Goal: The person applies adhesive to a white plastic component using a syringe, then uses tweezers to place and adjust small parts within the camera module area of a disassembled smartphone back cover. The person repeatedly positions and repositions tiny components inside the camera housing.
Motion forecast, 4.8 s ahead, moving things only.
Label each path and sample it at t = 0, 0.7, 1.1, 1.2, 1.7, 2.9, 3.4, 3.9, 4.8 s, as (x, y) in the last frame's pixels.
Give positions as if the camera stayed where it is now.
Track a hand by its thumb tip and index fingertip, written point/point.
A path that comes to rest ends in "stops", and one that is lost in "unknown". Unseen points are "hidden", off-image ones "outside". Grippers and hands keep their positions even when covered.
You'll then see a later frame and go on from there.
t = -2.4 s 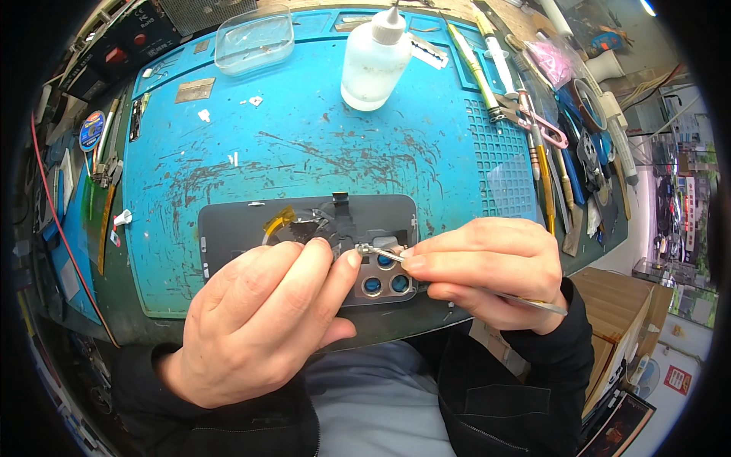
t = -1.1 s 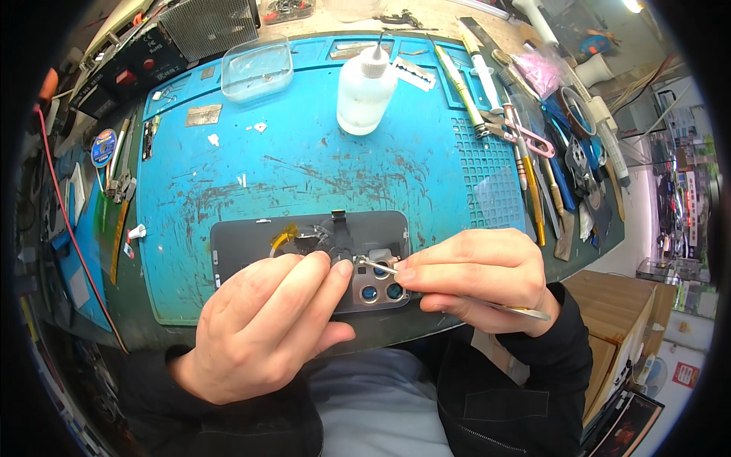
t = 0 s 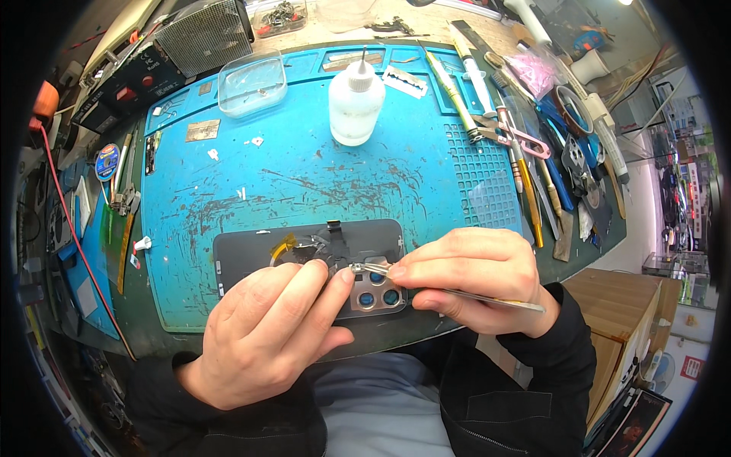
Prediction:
left hand: (345, 333)/(339, 276) (344, 333)/(338, 276) (341, 335)/(342, 277) (340, 336)/(343, 276) (337, 335)/(344, 276) (327, 336)/(343, 274) unknown

